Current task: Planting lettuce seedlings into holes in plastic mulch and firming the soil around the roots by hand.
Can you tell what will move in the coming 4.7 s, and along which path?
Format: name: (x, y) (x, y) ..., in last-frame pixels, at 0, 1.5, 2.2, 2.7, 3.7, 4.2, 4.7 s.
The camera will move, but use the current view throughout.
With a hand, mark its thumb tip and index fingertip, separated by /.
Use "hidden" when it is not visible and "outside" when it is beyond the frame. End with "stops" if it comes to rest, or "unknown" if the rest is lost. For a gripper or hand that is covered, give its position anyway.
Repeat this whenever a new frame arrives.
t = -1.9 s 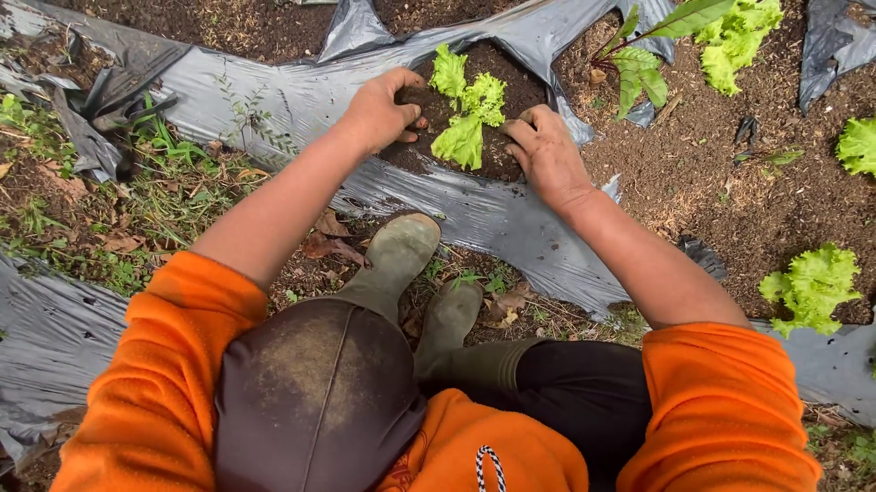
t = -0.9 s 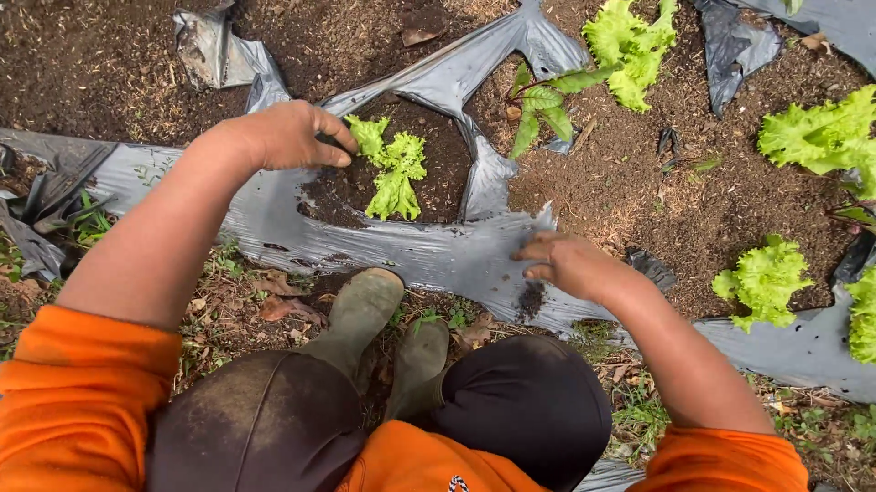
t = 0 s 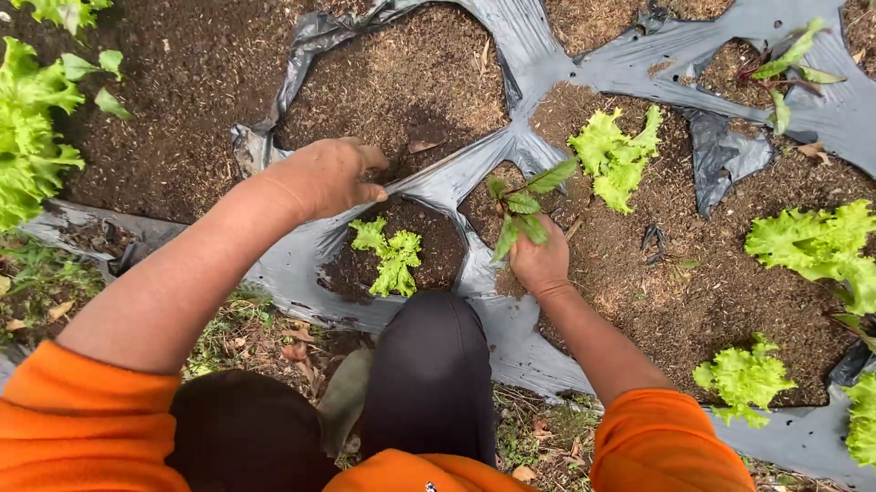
left hand: (380, 193)/(382, 168) (464, 208)/(485, 160) (479, 159)/(486, 134) (482, 132)/(480, 99) (489, 228)/(493, 191) (460, 262)/(466, 242) (422, 246)/(438, 233)
right hand: (513, 232)/(518, 227) (511, 211)/(523, 207) (537, 172)/(577, 186) (507, 144)/(525, 153) (500, 251)/(517, 232) (475, 231)/(485, 204) (450, 237)/(455, 204)

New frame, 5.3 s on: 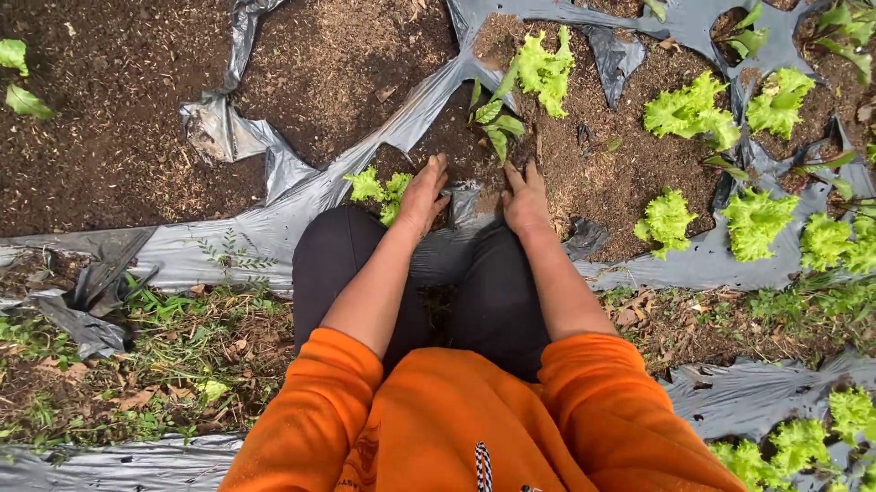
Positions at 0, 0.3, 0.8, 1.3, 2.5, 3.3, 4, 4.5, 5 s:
left hand: (429, 155)/(440, 155) (427, 163)/(440, 161) (412, 153)/(432, 150) (425, 139)/(446, 140) (481, 194)/(484, 188) (474, 212)/(468, 202) (548, 210)/(562, 186) (562, 198)/(564, 196) (552, 184)/(547, 178)
right hand: (503, 193)/(501, 165) (478, 186)/(475, 170) (490, 145)/(495, 139) (513, 171)/(530, 162) (523, 170)/(541, 161) (596, 189)/(599, 171) (636, 193)/(636, 190) (590, 227)/(591, 219) (574, 209)/(576, 199)

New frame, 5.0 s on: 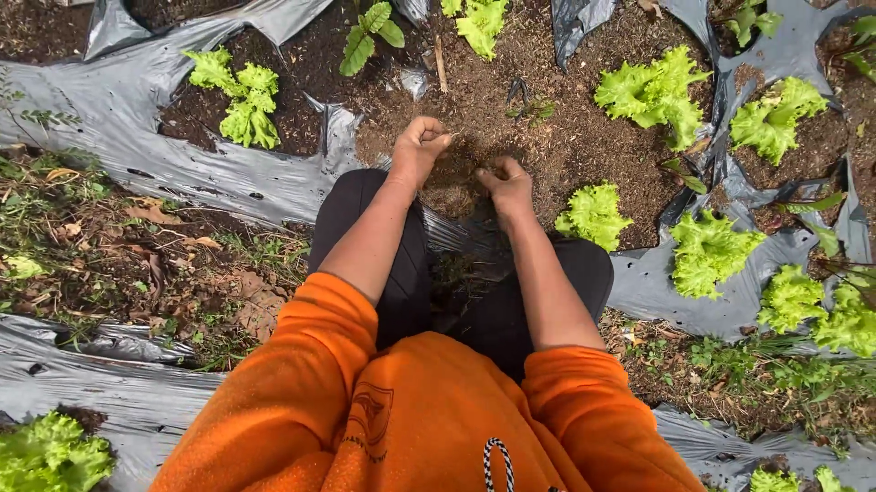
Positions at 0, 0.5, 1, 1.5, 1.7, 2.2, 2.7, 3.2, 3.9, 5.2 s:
short wooden stick: (441, 63) (441, 63) (434, 50) (480, 91) (370, 98) (182, 269) stops
left hand: (448, 136)/(443, 128) (438, 125)/(431, 120) (436, 116)/(432, 113) (426, 119)/(426, 110) (324, 143)/(323, 132) (215, 168)/(175, 148) (496, 21)/(486, 6) (437, 11)/outside (413, 5)/outside (440, 7)/outside
right hand: (470, 174)/(479, 165) (476, 94)/(479, 91) (434, 42)/(450, 38) (476, 112)/(471, 111) (385, 123)/(376, 122) (512, 36)/(511, 21) (514, 23)/(512, 18) (399, 115)/(390, 109) outside outside

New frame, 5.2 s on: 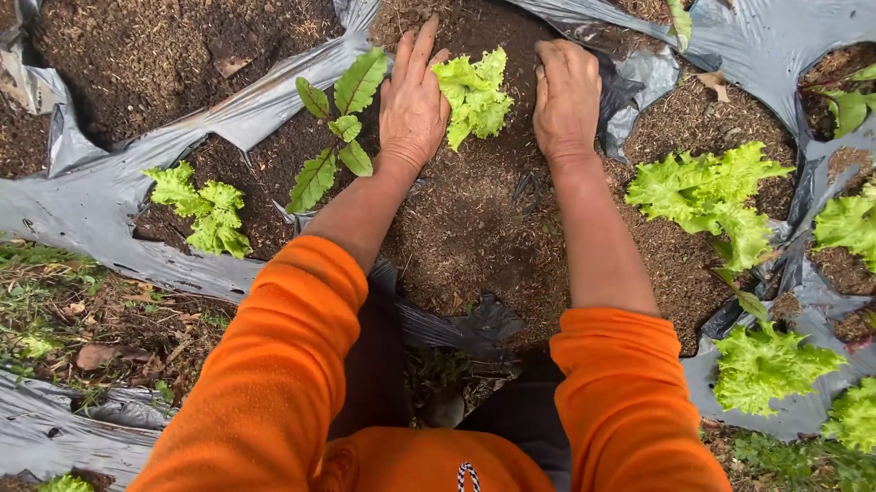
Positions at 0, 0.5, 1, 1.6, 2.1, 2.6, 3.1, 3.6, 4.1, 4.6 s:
left hand: (438, 96)/(440, 86) (467, 167)/(468, 130) (447, 200)/(469, 163) (484, 211)/(516, 163) (523, 169)/(578, 154) (498, 249)/(522, 220) (485, 254)/(511, 221) (440, 248)/(452, 217) (438, 258)/(454, 220) (386, 238)/(396, 207)
right hand: (541, 74)/(536, 45) (495, 172)/(509, 113) (482, 225)/(488, 187) (590, 213)/(617, 181) (569, 190)/(576, 163) (540, 254)/(549, 228) (517, 257)/(552, 233) (570, 200)/(554, 179) (508, 205)/(525, 182) (422, 265)/(424, 230)

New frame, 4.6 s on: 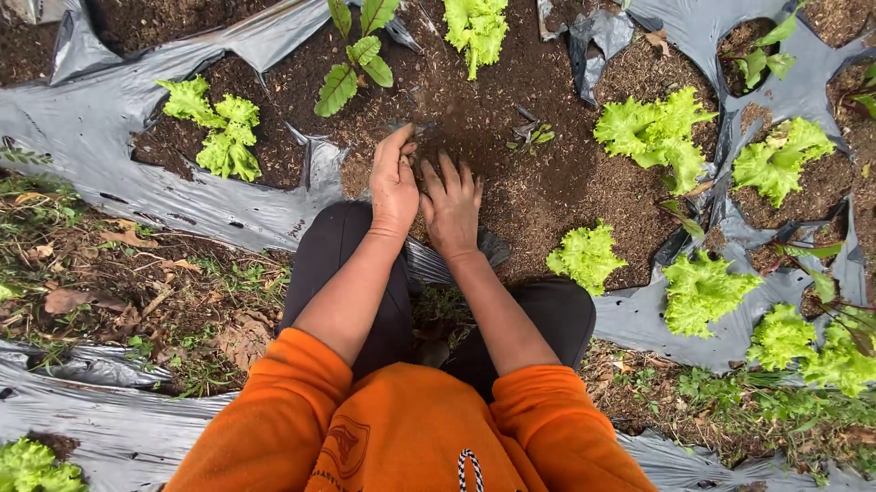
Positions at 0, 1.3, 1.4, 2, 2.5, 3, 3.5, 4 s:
left hand: (400, 159)/(413, 126) (393, 149)/(401, 144) (404, 164)/(411, 156) (438, 220)/(449, 217) (454, 254)/(461, 243) (521, 273)/(524, 264) (520, 224)/(530, 220) (591, 184)/(606, 176)
right hand: (427, 193)/(432, 156) (486, 195)/(491, 184) (467, 199)/(469, 189) (470, 242)/(475, 233) (521, 239)/(533, 232) (616, 328)/(619, 325) (546, 233)/(545, 221) (617, 198)/(636, 181)

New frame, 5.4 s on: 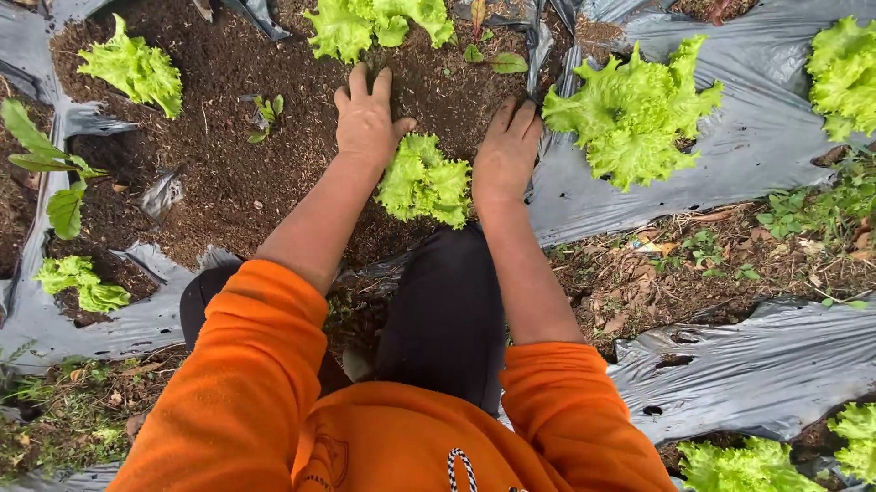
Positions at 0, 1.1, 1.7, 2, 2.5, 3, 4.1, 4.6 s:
left hand: (414, 127)/(381, 67) (450, 76)/(431, 38) (423, 100)/(418, 39) (477, 74)/(428, 48) (401, 121)/(408, 82) (354, 197)/(354, 167) (345, 200)/(347, 166) (355, 187)/(352, 161)
right hand: (506, 139)/(519, 103) (514, 13)/(523, 3) (492, 39)/(503, 12) (497, 73)/(500, 53) (414, 141)/(446, 94) (458, 157)/(419, 124) (484, 143)/(433, 113) (497, 149)/(435, 115)

